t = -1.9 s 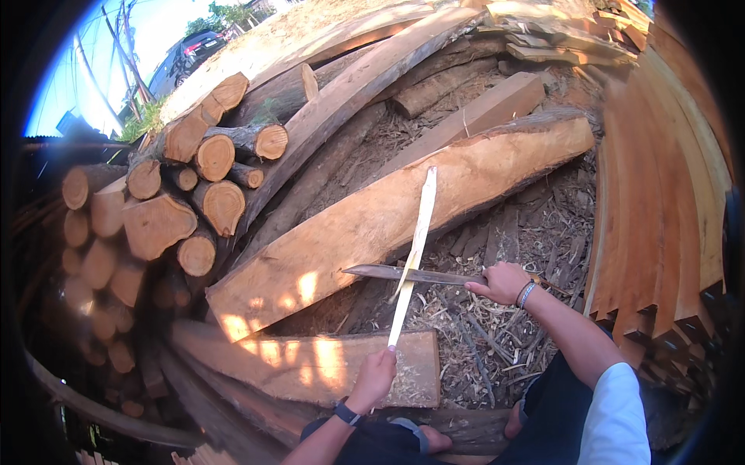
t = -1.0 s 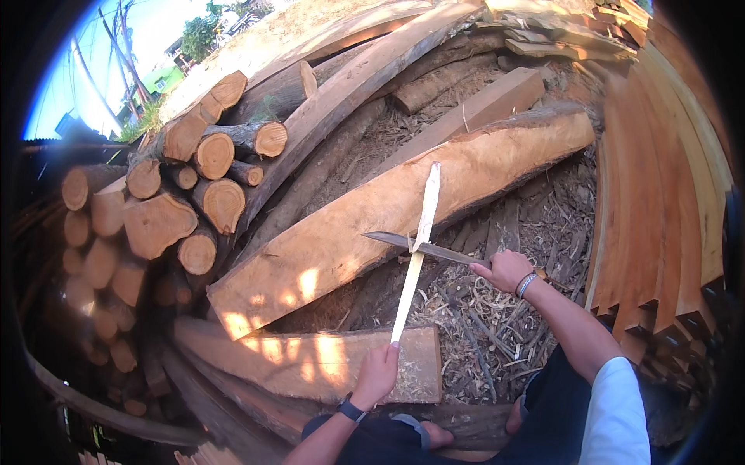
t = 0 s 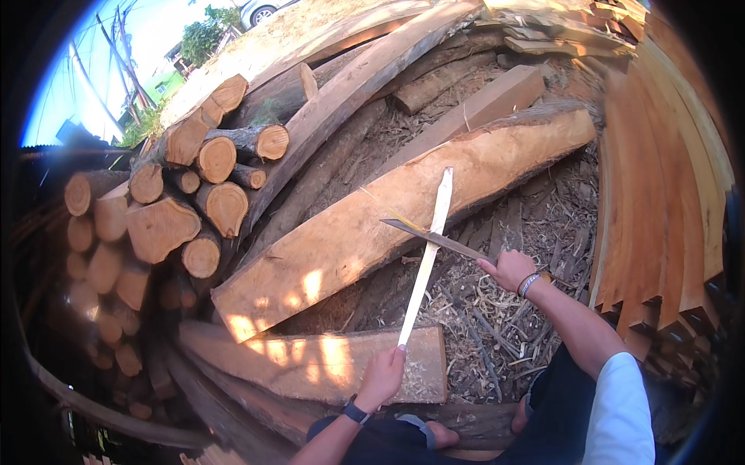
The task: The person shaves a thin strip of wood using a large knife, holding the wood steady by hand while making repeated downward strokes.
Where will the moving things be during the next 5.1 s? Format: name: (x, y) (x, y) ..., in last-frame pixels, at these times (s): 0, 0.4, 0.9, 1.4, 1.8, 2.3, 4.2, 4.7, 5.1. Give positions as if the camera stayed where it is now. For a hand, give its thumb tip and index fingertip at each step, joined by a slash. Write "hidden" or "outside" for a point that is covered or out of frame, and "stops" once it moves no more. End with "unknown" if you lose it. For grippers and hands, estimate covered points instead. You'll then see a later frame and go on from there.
thin pale wood strip: (427, 260) (427, 259) (421, 261) (407, 254) (419, 259) (408, 261) (412, 256) stops
large knife: (452, 245) (452, 244) (445, 252) (427, 291) (446, 258) (446, 251) (459, 240) (459, 242) (468, 232)
left hand: (401, 348)/(400, 364) (400, 351)/(399, 366) (395, 350)/(394, 367) (393, 345)/(394, 362) (397, 348)/(396, 360) (371, 351)/(367, 363) (377, 345)/(372, 359) stops
right hand: (479, 265)/(504, 275) (480, 264)/(507, 273) (481, 268)/(508, 276) (460, 299)/(490, 297) (475, 270)/(504, 275) (474, 262)/(500, 269) (476, 251)/(501, 261) (479, 253)/(505, 259) (481, 246)/(506, 255)

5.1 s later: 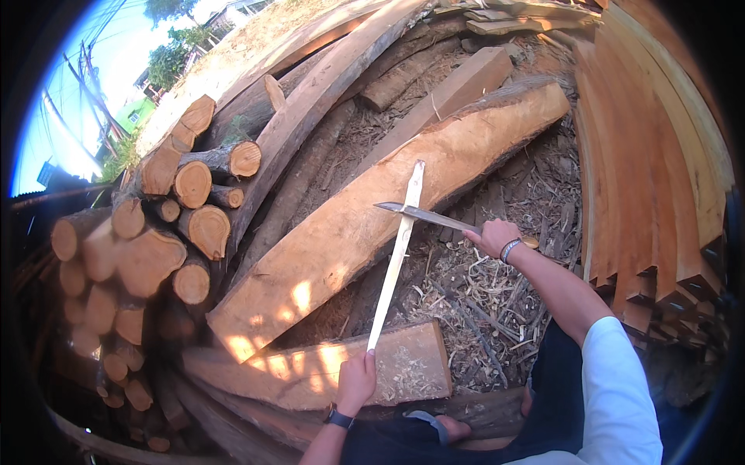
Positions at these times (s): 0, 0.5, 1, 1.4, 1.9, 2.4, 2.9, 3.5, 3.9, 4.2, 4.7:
thin pale wood strip: (397, 256) (397, 259) (401, 262) (399, 264) (378, 259) (378, 258) (380, 260) (382, 275) (387, 269) (383, 275) (392, 267)
large knife: (449, 223) (447, 231) (458, 216) (429, 253) (421, 237) (424, 225) (407, 269) (415, 301) (421, 298) (421, 297) (433, 239)
left hand: (373, 351)/(372, 365) (371, 354)/(369, 368) (374, 356)/(372, 369) (372, 357)/(370, 370) (362, 355)/(364, 371) (362, 353)/(365, 370) (364, 353)/(367, 371) (375, 345)/(380, 366) (378, 340)/(383, 363) (378, 351)/(383, 372) (393, 357)/(401, 378)
right hand: (464, 236)/(491, 241) (465, 239)/(490, 242) (469, 228)/(491, 234) (452, 259)/(480, 253) (443, 246)/(470, 250) (440, 237)/(468, 241) (436, 273)/(463, 267) (456, 310)/(482, 303) (456, 309)/(485, 304) (458, 301)/(486, 292) (463, 250)/(492, 252)

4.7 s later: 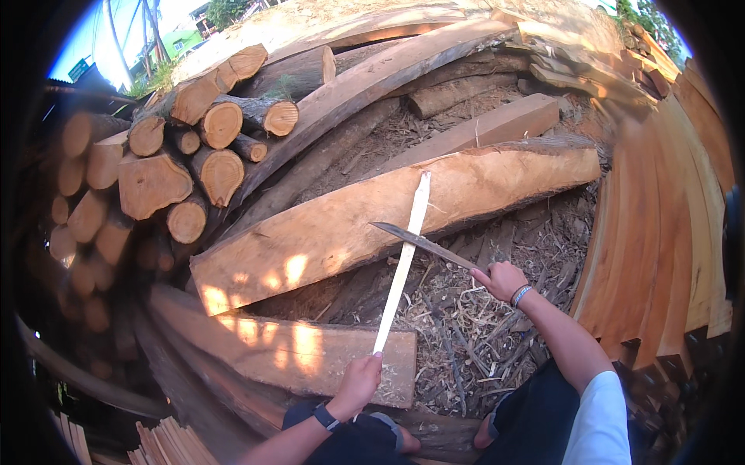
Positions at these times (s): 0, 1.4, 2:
large knife: (445, 253) (457, 240) (461, 241)
right hand: (471, 272)/(494, 283) (477, 253)/(498, 264) (479, 258)/(502, 268)

